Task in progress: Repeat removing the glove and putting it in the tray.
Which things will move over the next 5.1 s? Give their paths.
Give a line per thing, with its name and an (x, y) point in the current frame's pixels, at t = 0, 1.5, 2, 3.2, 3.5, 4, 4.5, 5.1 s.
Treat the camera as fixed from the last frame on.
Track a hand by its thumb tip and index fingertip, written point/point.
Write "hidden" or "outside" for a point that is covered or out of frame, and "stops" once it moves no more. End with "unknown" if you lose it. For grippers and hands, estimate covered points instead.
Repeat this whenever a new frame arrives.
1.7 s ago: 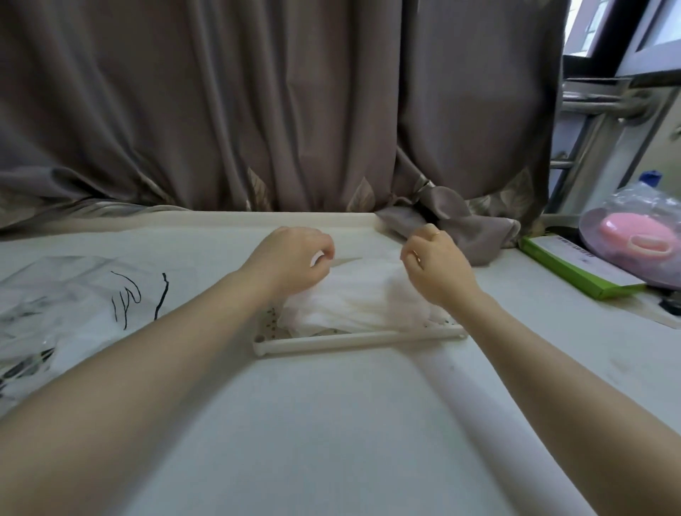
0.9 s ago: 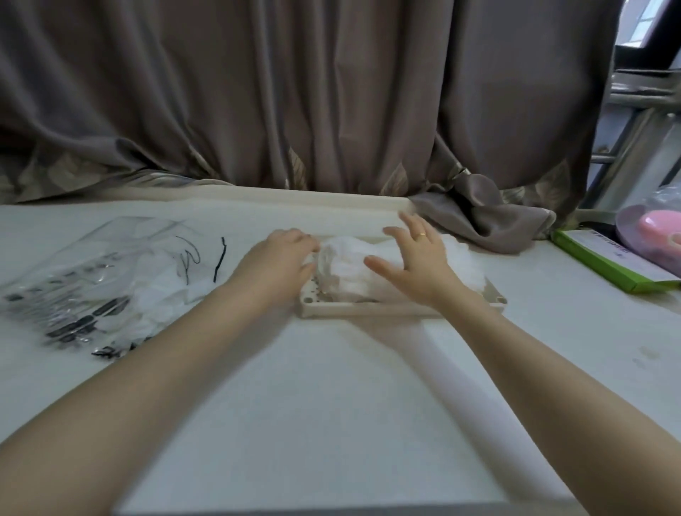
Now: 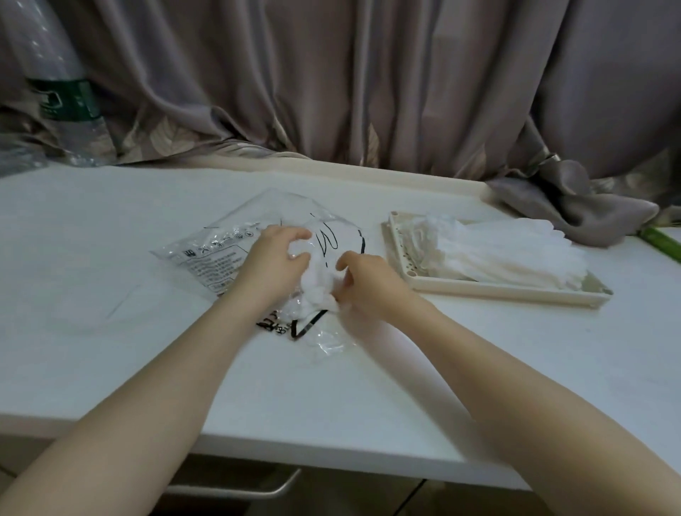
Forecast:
clear printed plastic bag: (255, 261) (256, 248) (256, 248) (256, 248) (256, 248) (256, 248) (256, 248) (283, 251)
translucent white disposable glove: (319, 285) (540, 247) (588, 270) (569, 214) (528, 235) (515, 237) (530, 247) (530, 247)
translucent white disposable glove: hidden hidden hidden hidden hidden (284, 260) (284, 260) (329, 291)
left hand: (306, 252)/(315, 234) (433, 220)/(439, 220) (518, 209)/(509, 219) (471, 198)/(471, 204) (446, 222)/(438, 229) (495, 259)/(464, 230) (500, 213)/(486, 190) (332, 228)/(338, 217)
right hand: (334, 287)/(341, 268) (555, 219)/(572, 224) (488, 239)/(468, 223) (569, 193)/(568, 196) (540, 254)/(525, 238) (486, 258)/(495, 227) (494, 222)/(502, 192) (344, 298)/(344, 271)

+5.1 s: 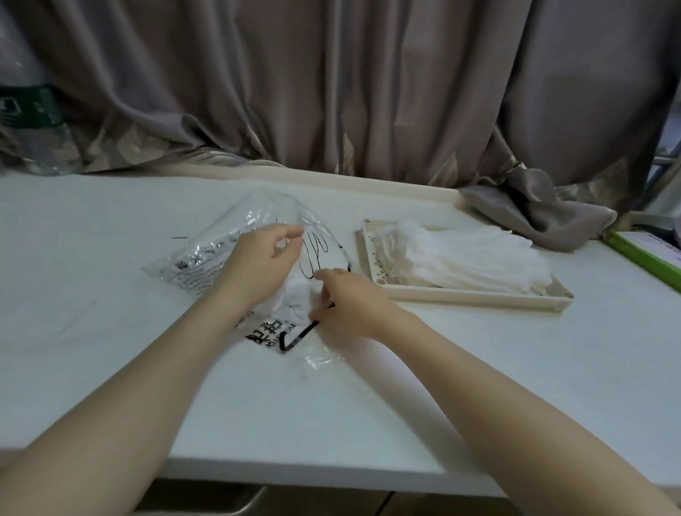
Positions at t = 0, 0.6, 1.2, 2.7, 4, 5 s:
clear printed plastic bag: (250, 261) (250, 259) (242, 247) stops
translucent white disposable glove: (298, 300) (401, 253) (435, 255) (495, 287) (458, 251) (470, 252)
left hand: (298, 237)/(305, 226) (320, 274)/(311, 259) (399, 257)/(396, 261) (460, 165)/(459, 191) (427, 257)/(413, 251) (438, 241)/(436, 244)
right hand: (312, 308)/(313, 280) (419, 240)/(400, 240) (474, 225)/(454, 210) (484, 220)/(483, 247) (513, 257)/(491, 259) (499, 228)/(497, 238)

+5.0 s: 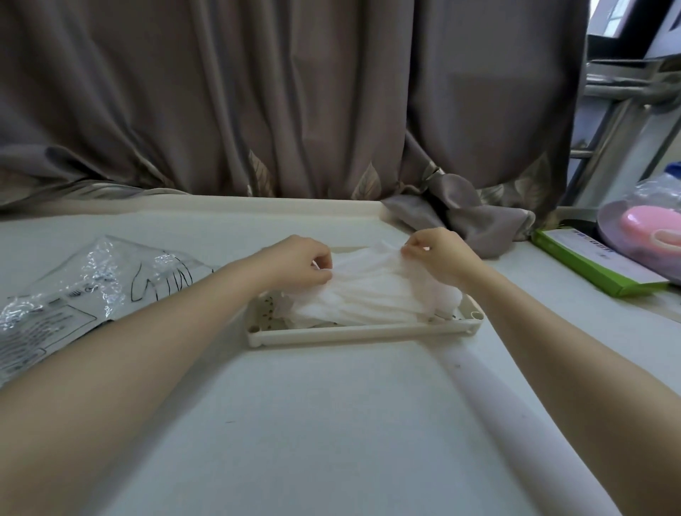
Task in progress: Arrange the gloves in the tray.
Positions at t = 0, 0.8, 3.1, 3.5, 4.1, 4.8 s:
clear printed plastic bag: (90, 298) (90, 298) hidden outside hidden hidden
translucent white disposable glove: (370, 277) (354, 277) (297, 280) stops
left hand: (331, 269)/(329, 272) (326, 246)/(323, 265) unknown

